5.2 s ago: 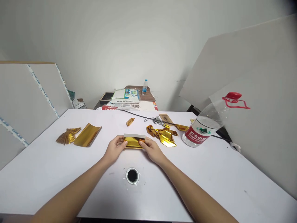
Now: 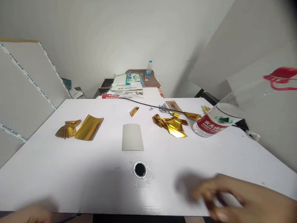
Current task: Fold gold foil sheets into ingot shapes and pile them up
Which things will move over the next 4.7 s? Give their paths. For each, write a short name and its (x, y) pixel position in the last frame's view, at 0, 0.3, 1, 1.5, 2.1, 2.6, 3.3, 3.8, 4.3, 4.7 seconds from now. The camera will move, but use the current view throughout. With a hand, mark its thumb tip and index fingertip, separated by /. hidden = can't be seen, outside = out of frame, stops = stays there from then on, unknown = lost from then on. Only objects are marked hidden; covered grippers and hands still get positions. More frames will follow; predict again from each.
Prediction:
right hand: (198, 194)/(192, 186) (140, 155)/(136, 124) (139, 150)/(137, 135) (139, 134)/(138, 130) (142, 145)/(138, 137) (142, 145)/(139, 136) (143, 145)/(139, 141) (144, 145)/(140, 141) (145, 145)/(137, 142) (145, 144)/(138, 142)

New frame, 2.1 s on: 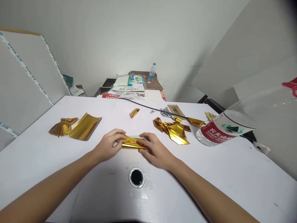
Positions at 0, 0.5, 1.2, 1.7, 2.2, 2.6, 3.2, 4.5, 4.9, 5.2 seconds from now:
left hand: (121, 140)/(126, 139) (129, 152)/(134, 149) (126, 149)/(133, 147) (127, 149)/(133, 146) (127, 149)/(134, 147) (127, 150)/(135, 147) (127, 149)/(134, 147) (127, 149)/(134, 147) (126, 151)/(133, 149) (125, 155)/(130, 155)
right hand: (140, 151)/(136, 141) (140, 151)/(137, 141) (141, 151)/(138, 146) (142, 151)/(138, 147) (144, 151)/(135, 147) (143, 150)/(135, 147) (142, 150)/(136, 148) (140, 152)/(136, 148) (136, 158)/(134, 151) (144, 155)/(142, 154)

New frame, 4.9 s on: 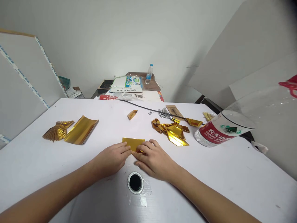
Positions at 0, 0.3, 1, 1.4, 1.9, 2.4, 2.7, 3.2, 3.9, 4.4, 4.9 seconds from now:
left hand: (125, 155)/(132, 153) (123, 159)/(128, 159) (125, 155)/(126, 152) (127, 157)/(128, 155) (126, 143)/(130, 141) (131, 155)/(135, 155) (132, 156)/(135, 153) (132, 157)/(135, 154) (132, 157)/(136, 154) (123, 151)/(124, 155) (126, 150)/(127, 152)
right hand: (135, 162)/(132, 154) (142, 159)/(140, 158) (141, 158)/(142, 150) (140, 162)/(143, 155) (144, 150)/(139, 148) (142, 153)/(137, 149) (142, 154)/(137, 150) (142, 153)/(137, 150) (140, 156)/(135, 152) (146, 158)/(142, 154) (142, 151)/(138, 142)

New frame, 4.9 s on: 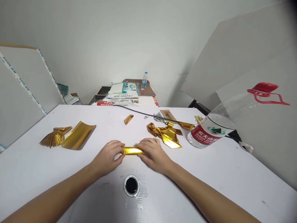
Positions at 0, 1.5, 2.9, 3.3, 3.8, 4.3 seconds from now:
gold foil sheet with white backing: (132, 151) (132, 151) (131, 151) (133, 156) (133, 160) (131, 160)
left hand: (122, 154)/(124, 156) (123, 153)/(119, 158) (119, 156)/(123, 151) (115, 160)/(125, 160) (119, 161)/(127, 161) (123, 166)/(131, 159)
right hand: (138, 155)/(134, 146) (139, 153)/(142, 155) (142, 155)/(139, 154) (142, 154)/(140, 148) (143, 154)/(136, 152) (137, 165)/(133, 160)

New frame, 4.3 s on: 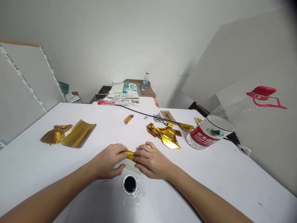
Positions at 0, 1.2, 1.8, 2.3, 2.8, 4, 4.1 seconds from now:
gold foil sheet with white backing: (130, 159) (131, 150) (130, 151) (130, 150) stops
left hand: (122, 164)/(130, 158) (126, 162)/(133, 155) (129, 160)/(130, 160) (127, 159)/(126, 161) (125, 156)/(123, 160) stops

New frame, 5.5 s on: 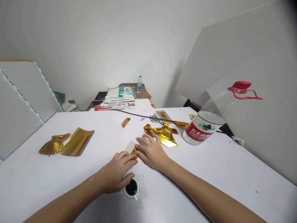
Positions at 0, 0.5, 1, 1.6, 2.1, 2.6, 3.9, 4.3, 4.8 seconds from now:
left hand: (131, 175)/(138, 164) (131, 176)/(137, 167) (126, 167)/(135, 160) (129, 169)/(134, 166) (128, 165)/(132, 163) (127, 164)/(129, 165) (127, 159)/(125, 162) (127, 158)/(124, 161) (126, 160)/(130, 162)
right hand: (136, 151)/(136, 148) (138, 150)/(135, 148) (137, 157)/(135, 147) (132, 168)/(132, 151) (130, 167)/(133, 159) (132, 167)/(132, 160) (133, 157)/(135, 159) (134, 157)/(136, 159) (133, 158)/(132, 158)

